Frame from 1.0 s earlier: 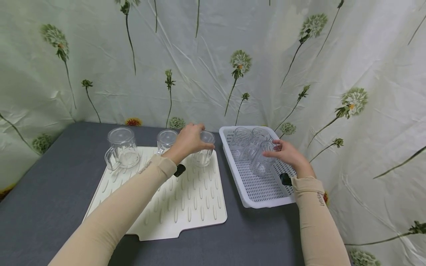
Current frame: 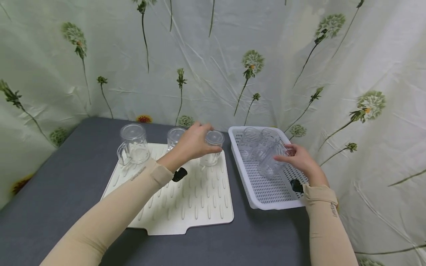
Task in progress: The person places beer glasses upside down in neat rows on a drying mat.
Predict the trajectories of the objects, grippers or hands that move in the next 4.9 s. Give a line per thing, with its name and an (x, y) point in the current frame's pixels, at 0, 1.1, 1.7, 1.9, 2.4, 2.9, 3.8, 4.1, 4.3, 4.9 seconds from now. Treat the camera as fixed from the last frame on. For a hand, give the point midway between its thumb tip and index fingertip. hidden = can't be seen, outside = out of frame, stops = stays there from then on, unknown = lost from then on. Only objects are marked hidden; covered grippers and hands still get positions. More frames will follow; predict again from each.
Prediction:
clear glass beer mug: (273, 160) (278, 160) (277, 159) (276, 158) (271, 157) (265, 157) (255, 158) (250, 160) (246, 160) (233, 161)
left hand: (216, 140) (208, 148) (200, 154) (197, 157) (188, 161) (183, 164) (172, 165) (171, 165) stops
right hand: (279, 152) (289, 152) (290, 150) (290, 149) (287, 151) (282, 153) (273, 155) (268, 156) (265, 155) (254, 158)

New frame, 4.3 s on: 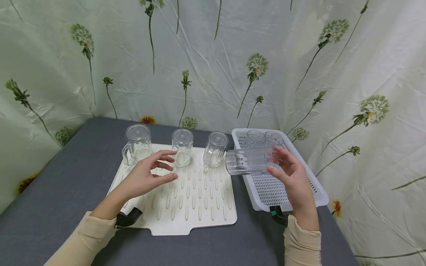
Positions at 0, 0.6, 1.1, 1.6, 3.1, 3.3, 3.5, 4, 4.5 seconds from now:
clear glass beer mug: (250, 161) (237, 163) (227, 165) (220, 167) (203, 175) stops
left hand: (175, 165) (173, 164) (171, 166) (171, 167) (178, 175) (178, 175) stops
right hand: (270, 157) (258, 159) (247, 163) (239, 165) (221, 170) (220, 171) (220, 170) (220, 168) (217, 171)

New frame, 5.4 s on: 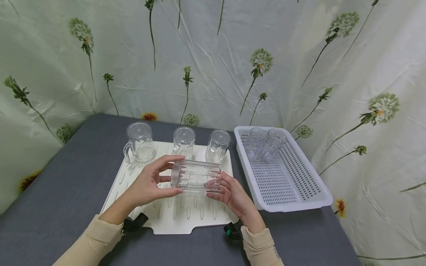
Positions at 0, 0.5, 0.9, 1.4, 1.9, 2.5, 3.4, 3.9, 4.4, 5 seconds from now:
clear glass beer mug: (196, 176) (190, 178) (185, 178) (177, 177) (168, 176) (159, 175) (146, 175) (138, 176) (131, 176) (124, 179)
left hand: (180, 175) (176, 176) (171, 178) (161, 176) (152, 174) (143, 172) (131, 172) (124, 172) (119, 171) (112, 172)
right hand: (212, 174) (208, 177) (204, 178) (205, 178) (210, 173) (220, 164) (237, 150) (245, 145) (251, 139) (260, 133)

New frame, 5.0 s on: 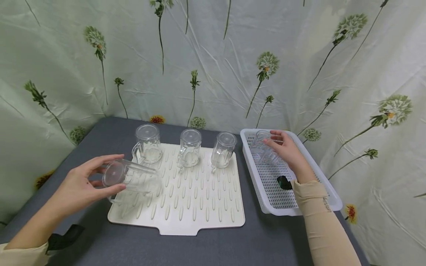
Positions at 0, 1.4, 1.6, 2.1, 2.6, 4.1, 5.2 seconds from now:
clear glass beer mug: (262, 145) (262, 145) (262, 145) (262, 145) (260, 145) (262, 149) (266, 157)
left hand: (120, 172) (126, 170) (127, 169) (130, 168) stops

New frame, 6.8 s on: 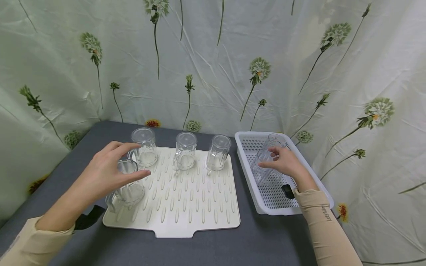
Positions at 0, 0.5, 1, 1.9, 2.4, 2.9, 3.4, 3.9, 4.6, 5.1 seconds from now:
clear glass beer mug: (264, 165) (265, 165) (266, 164) (269, 160) (270, 158) (273, 155) (274, 152) (270, 152) (257, 153) (251, 153)
left hand: (143, 161) (152, 162) (161, 163) (175, 165) (182, 165) (185, 163) (191, 159) stops
right hand: (263, 157) (264, 157) (268, 155) (279, 152) (287, 149) (292, 149) (295, 149) (293, 151) (279, 148) (272, 148)

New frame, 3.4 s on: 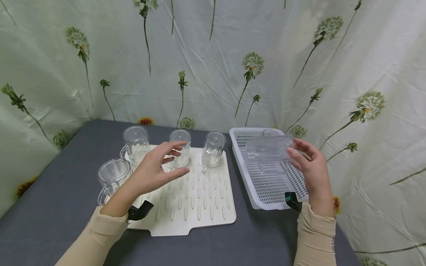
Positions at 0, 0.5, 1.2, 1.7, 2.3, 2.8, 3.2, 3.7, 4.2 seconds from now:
clear glass beer mug: (269, 149) (265, 149) (252, 150) (245, 149) (235, 149) (225, 151) (217, 153) (210, 155) (206, 155)
right hand: (290, 144) (287, 146) (273, 145) (267, 144) (256, 144) (247, 145) (240, 147) (233, 148) (230, 147)

